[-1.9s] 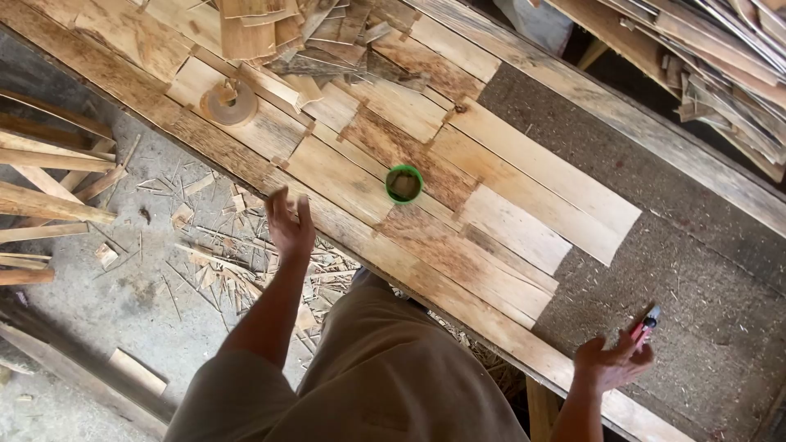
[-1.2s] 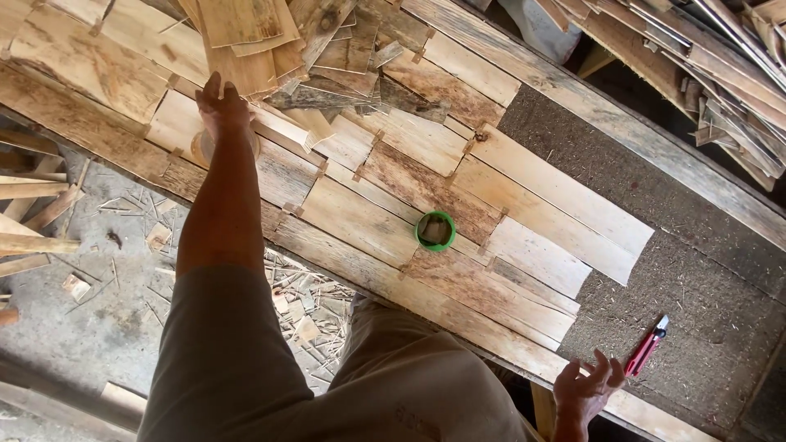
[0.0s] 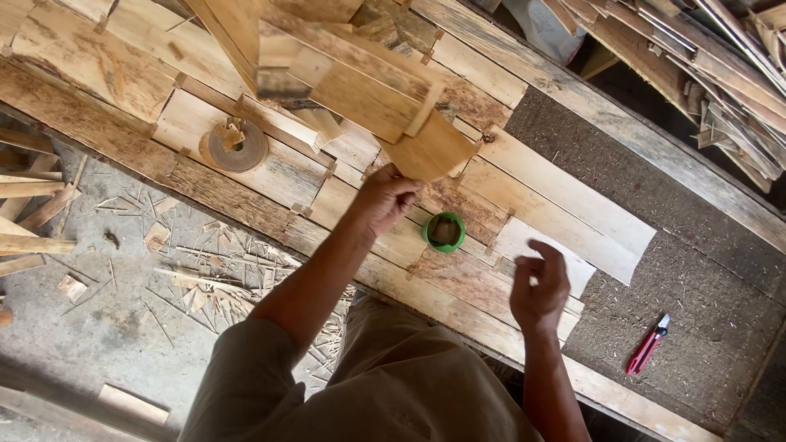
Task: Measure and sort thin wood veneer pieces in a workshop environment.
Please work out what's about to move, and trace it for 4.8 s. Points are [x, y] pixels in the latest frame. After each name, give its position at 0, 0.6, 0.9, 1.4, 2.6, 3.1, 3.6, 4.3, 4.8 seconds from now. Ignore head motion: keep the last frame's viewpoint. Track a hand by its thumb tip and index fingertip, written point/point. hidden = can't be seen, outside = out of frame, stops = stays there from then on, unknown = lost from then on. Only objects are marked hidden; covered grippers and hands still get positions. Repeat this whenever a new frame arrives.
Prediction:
rectangular tan veneer sheet: [427, 147] [464, 163] [475, 169] [536, 208] [627, 350] [627, 356] [633, 348] [640, 275] [612, 210]
stack of patched veneer sheets: [349, 81] [369, 97] [369, 96] [354, 94] [385, 97] stops
left hand: [421, 181]/[417, 174] [421, 158]/[410, 160] [376, 121]/[382, 129] [361, 121]/[365, 122] [506, 295]/[497, 272] [518, 315]/[493, 298] [538, 311]/[498, 293] [546, 228]/[525, 254] [537, 175]/[518, 198]
right hand: [524, 257]/[531, 244] [474, 192]/[476, 187] [491, 211]/[494, 204] [563, 273]/[571, 259] [620, 326]/[619, 323] [594, 328]/[589, 322] [605, 326]/[603, 340] [630, 259]/[606, 262] [614, 214]/[593, 228]

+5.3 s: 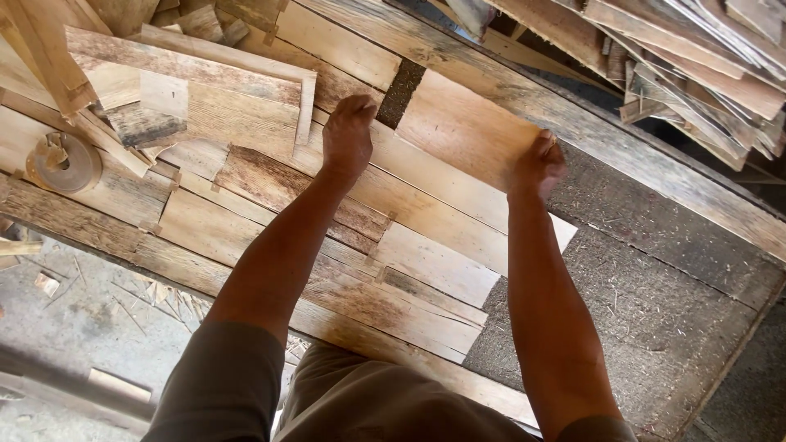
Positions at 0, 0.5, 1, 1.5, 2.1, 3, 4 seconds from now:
rectangular tan veneer sheet: [470, 128] [453, 109] [450, 112] [455, 108] [453, 112] [451, 113] [471, 121]
left hand: [362, 115]/[372, 106] [371, 126]/[376, 114] [369, 135]/[381, 105] [373, 130]/[384, 101] [372, 135]/[384, 104] [379, 133]/[385, 108] [480, 137]/[454, 76]
right hand: [548, 129]/[530, 151] [530, 101]/[513, 123] [521, 101]/[515, 133] [512, 117]/[527, 127] [510, 127]/[525, 131] [483, 133]/[520, 111] [489, 134]/[521, 112]

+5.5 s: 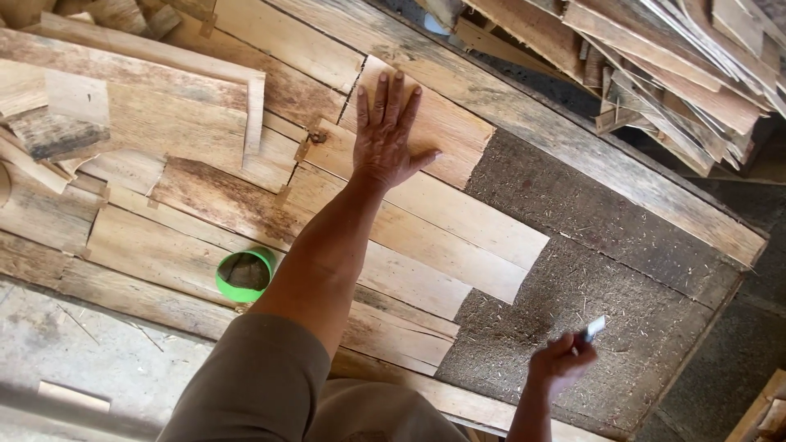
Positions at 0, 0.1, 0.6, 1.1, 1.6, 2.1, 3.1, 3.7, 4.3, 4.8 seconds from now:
red utility knife: [581, 340] [572, 296] [430, 90] [393, 62] [391, 60] [398, 58] [472, 100] [416, 67] [480, 102] [606, 263]
thin veneer sliver: hidden hidden hidden hidden hidden hidden hidden hidden [441, 66] [577, 236]
left hand: [441, 152]/[415, 84] [440, 152]/[414, 84] [437, 151]/[401, 80] [436, 147]/[396, 73] [436, 145]/[394, 73] [433, 140]/[389, 72] [434, 139]/[390, 71] [433, 138]/[389, 74] [432, 139]/[404, 71] [433, 140]/[406, 73]
right hand: [571, 339]/[581, 346] [556, 296]/[573, 297] [438, 98]/[437, 86] [416, 70]/[401, 49] [418, 85]/[402, 46] [427, 80]/[407, 46] [497, 117]/[484, 100] [409, 77]/[413, 72] [474, 105]/[477, 104] [601, 261]/[608, 268]

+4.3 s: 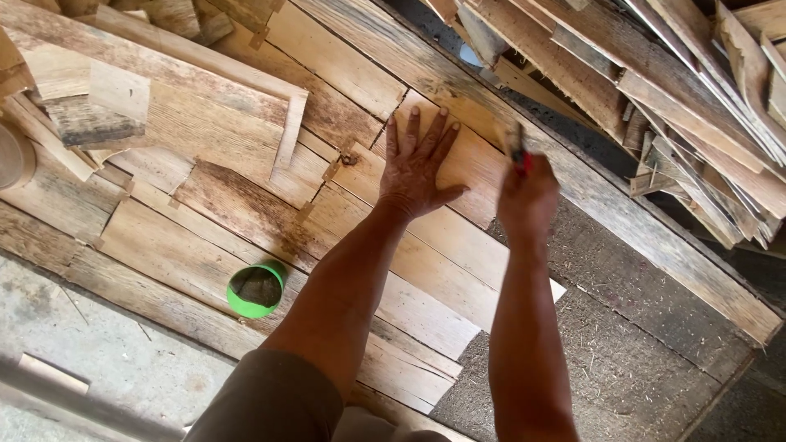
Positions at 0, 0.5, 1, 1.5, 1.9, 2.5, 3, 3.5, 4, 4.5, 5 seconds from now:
red utility knife: [521, 160] [620, 328] [521, 214] [506, 210] [502, 209] [485, 156] [462, 127] [467, 129] [513, 161] [514, 223] [462, 164]
thin veneer sliver: [501, 133] [605, 305] stops
left hand: [470, 189]/[452, 120] [470, 189]/[453, 122] [468, 187]/[450, 122] [467, 184]/[449, 119] [469, 185]/[448, 116] [468, 183]/[450, 116] [469, 180]/[445, 118] [469, 181]/[445, 118] [470, 179]/[445, 115] [471, 178]/[443, 113] [443, 145]/[442, 108]
right hand: [514, 162]/[517, 161] [615, 326]/[621, 334] [504, 211]/[517, 199] [492, 210]/[507, 190] [499, 212]/[508, 186] [490, 164]/[498, 147] [478, 148]/[479, 119] [482, 154]/[484, 128] [533, 181]/[529, 161] [516, 219]/[521, 215] [469, 154]/[477, 158]

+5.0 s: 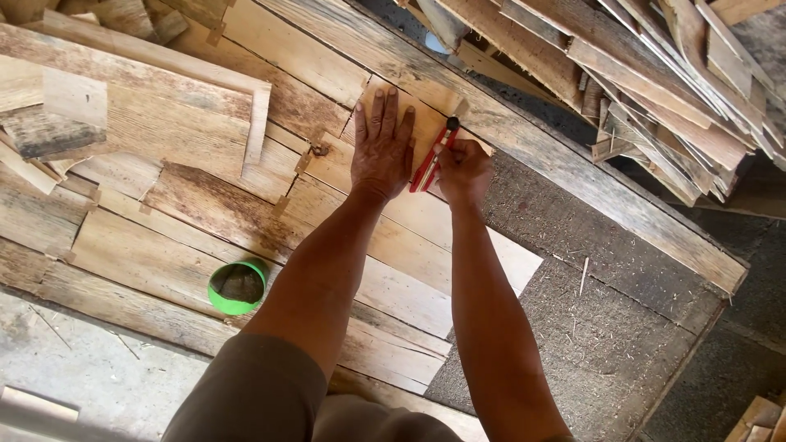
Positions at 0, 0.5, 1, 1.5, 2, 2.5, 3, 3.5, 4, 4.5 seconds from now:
red utility knife: [434, 156] [421, 144] stops
left hand: [413, 139]/[407, 103] [413, 133]/[405, 94] [395, 128]/[391, 90] [400, 125]/[384, 73] [392, 130]/[377, 83] [397, 199]/[373, 157] [399, 188]/[377, 157] [405, 178]/[381, 130] [401, 173]/[380, 125] [402, 171]/[380, 121]
right hand: [438, 145]/[446, 148] [440, 146]/[470, 119] [440, 145]/[469, 120] [440, 143]/[469, 118] [440, 145]/[468, 120] [442, 148]/[468, 122] [444, 148]/[470, 123] [443, 143]/[471, 119] stops

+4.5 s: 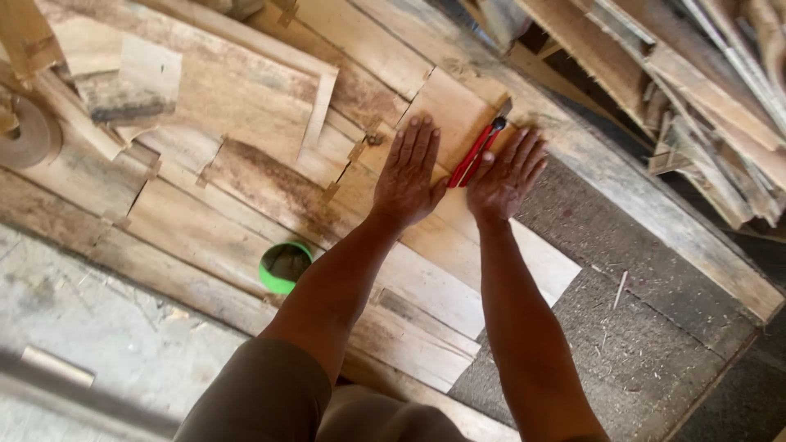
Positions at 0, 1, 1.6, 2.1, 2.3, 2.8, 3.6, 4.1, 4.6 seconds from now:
roll of brown tape: [22, 130] [22, 130] [22, 130] [22, 130] [22, 130] [22, 130] [32, 145] [176, 224] [208, 221]
left hand: [449, 178]/[435, 127] [440, 178]/[449, 141] [413, 182]/[429, 142] [315, 349]/[314, 346] [242, 336]/[244, 343] [96, 208]/[87, 209] [75, 133]/outside [230, 231]/[139, 188] [212, 204]/[205, 194]
right hand: [489, 153]/[525, 133] [522, 276]/[549, 252] [514, 395]/[535, 381] [526, 374]/[558, 367] [507, 364]/[539, 352] [461, 356]/[486, 342] [416, 350]/[444, 335] [355, 312]/[369, 294] [281, 308]/[282, 284]

